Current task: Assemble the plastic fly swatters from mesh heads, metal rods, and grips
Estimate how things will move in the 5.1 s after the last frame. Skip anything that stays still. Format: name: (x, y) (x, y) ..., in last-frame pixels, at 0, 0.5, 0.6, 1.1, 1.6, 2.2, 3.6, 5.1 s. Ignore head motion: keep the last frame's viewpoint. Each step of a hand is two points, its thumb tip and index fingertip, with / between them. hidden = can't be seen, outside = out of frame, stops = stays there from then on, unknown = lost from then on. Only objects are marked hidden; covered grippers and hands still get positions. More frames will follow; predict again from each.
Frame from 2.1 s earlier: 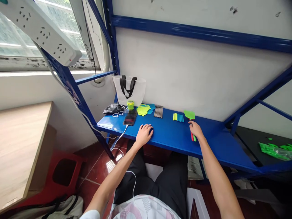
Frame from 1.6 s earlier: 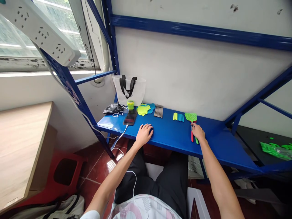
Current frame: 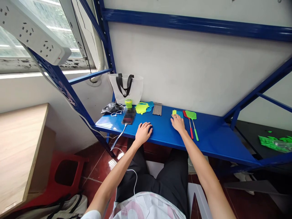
metal rod: hidden (160, 108) (160, 110) (159, 121) (159, 119) (160, 122) (159, 120) (156, 123)
metal rod: hidden (161, 108) (161, 110) (160, 121) (161, 119) (162, 122) (161, 120) (159, 123)
yellow plastic grip: (173, 113) (173, 113) (173, 113) (173, 113) (173, 112) (167, 124) (166, 126) (164, 124)
yellow plastic grip: (174, 113) (174, 113) (174, 113) (174, 113) (174, 112) (171, 124) (170, 123) (171, 121)
left hand: (152, 128)/(153, 126) (152, 128)/(153, 126) (152, 128)/(153, 126) (153, 128)/(153, 126) (161, 129)/(162, 124) (160, 130)/(161, 126) (160, 125)/(161, 123) (150, 116)/(150, 114)
right hand: (171, 118)/(171, 115) (157, 118)/(158, 113) (157, 120)/(159, 115) (158, 129)/(159, 122) (168, 117)/(172, 114) (163, 133)/(163, 127) (184, 121)/(186, 118) (166, 127)/(164, 122)

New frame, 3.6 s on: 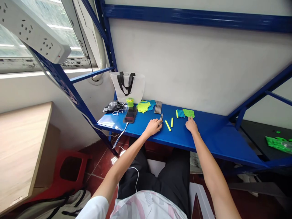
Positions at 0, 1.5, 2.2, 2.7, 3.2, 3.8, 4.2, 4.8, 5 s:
metal rod: (161, 119) (158, 122) (158, 122) (158, 122) (158, 122) (158, 122) (158, 122) (156, 121) (149, 122)
yellow plastic grip: (172, 122) (173, 120) (177, 123) (178, 126) stops
yellow mesh swatter head: (144, 106) (145, 108) (147, 116) stops
yellow mesh swatter head: hidden (143, 109) (143, 117) stops
left hand: (162, 124)/(163, 121) (151, 115)/(152, 112) (152, 124)/(152, 121) (152, 126)/(152, 122) (150, 124)/(152, 122) (155, 127)/(156, 122) (156, 130)/(153, 133) (154, 125)/(151, 131) (153, 121)/(150, 123)
right hand: (186, 120)/(189, 117) (168, 126)/(166, 121) (173, 130)/(171, 125) (170, 132)/(168, 126) (170, 131)/(169, 125) (174, 131)/(173, 130) (175, 130)/(174, 131) (175, 130)/(173, 130) (176, 129)/(174, 128)

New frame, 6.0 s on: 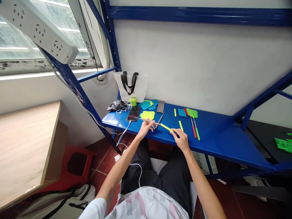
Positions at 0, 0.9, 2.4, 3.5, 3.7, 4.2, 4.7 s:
metal rod: (150, 121) (148, 121) (150, 117) (155, 115) (158, 117) (162, 117) (160, 116)
yellow plastic grip: (167, 128) (166, 129) (159, 130) (153, 131) (154, 132) (156, 129) (156, 128)
left hand: (155, 121)/(153, 123) (155, 121)/(152, 123) (157, 120)/(160, 127) (156, 123)/(153, 127) (157, 121)/(156, 126) (159, 121)/(157, 124) (163, 120)/(159, 121)
right hand: (171, 132)/(170, 130) (172, 132)/(171, 130) (162, 136)/(162, 137) (163, 134)/(161, 136) (165, 133)/(163, 135) (170, 131)/(167, 132) (181, 128)/(183, 128)

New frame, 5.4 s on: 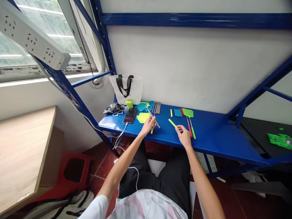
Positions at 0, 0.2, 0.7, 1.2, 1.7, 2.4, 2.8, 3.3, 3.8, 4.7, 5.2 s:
metal rod: (153, 118) (144, 119) (142, 119) (143, 120) (153, 122) (162, 121) (158, 120) stops
yellow plastic grip: (173, 123) (165, 125) (160, 128) (158, 129) (160, 132) (162, 131) (159, 132) stops
left hand: (156, 116)/(155, 120) (147, 117)/(146, 119) (146, 118)/(146, 121) (152, 122)/(152, 124) (157, 125)/(158, 129) (156, 131)/(152, 134) (157, 131)/(153, 134) (154, 127)/(152, 128) (150, 126)/(151, 126) stops
right hand: (175, 127)/(175, 128) (168, 128)/(168, 128) (165, 131)/(164, 131) (163, 133)/(162, 132) (161, 135)/(163, 140) (163, 132)/(164, 137) (166, 130)/(168, 135) (170, 132)/(169, 129) stops

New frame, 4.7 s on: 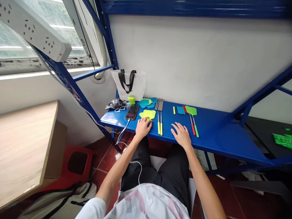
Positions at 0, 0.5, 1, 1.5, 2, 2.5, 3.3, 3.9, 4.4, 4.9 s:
metal rod: (158, 117) (158, 117) (158, 117) (161, 117) (165, 116) (164, 119) (167, 111) stops
metal rod: (161, 117) (161, 117) (161, 117) (163, 114) (166, 112) (166, 115) (168, 110) (168, 110) (169, 112) (171, 111)
yellow plastic grip: (159, 128) (159, 128) (159, 128) (161, 126) (163, 124) (163, 126) (167, 120) stops
yellow plastic grip: (161, 129) (161, 129) (161, 129) (163, 128) (164, 127) (164, 131) (168, 123) (168, 123) (170, 124) (176, 123)
yellow mesh swatter head: (150, 114) (150, 114) (150, 114) (150, 114) (150, 114) (150, 114) (147, 113) (153, 115) (148, 111) (151, 99)
left hand: (151, 122)/(152, 122) (151, 122)/(153, 123) (154, 122)/(154, 123) (163, 128)/(165, 125) (164, 128)/(168, 124) (165, 130)/(167, 128) (159, 115)/(159, 115) (150, 117)/(150, 112) (148, 113)/(147, 111) (155, 100)/(154, 103)
right hand: (172, 129)/(171, 124) (172, 129)/(171, 125) (173, 126)/(171, 124) (169, 126)/(167, 124) (170, 125)/(167, 123) (165, 111)/(162, 109) (167, 114)/(166, 111) (166, 114)/(167, 110) (167, 114)/(167, 110) (169, 107)/(166, 108)

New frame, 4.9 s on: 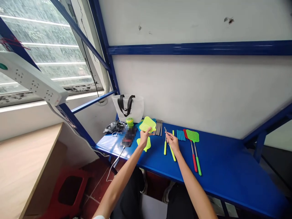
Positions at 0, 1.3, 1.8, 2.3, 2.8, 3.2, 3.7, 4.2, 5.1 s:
yellow plastic grip: (173, 155) (183, 150) (182, 148) (183, 148) stops
yellow mesh swatter head: (148, 125) (157, 124) (155, 124) (156, 124) stops
left hand: (151, 126)/(151, 128) (158, 124)/(156, 128) (156, 123)/(155, 127) (158, 124)/(156, 128) (159, 124)/(161, 129) (160, 126)/(160, 133) (161, 128)/(161, 137) (162, 128)/(161, 138) (161, 128)/(163, 134)

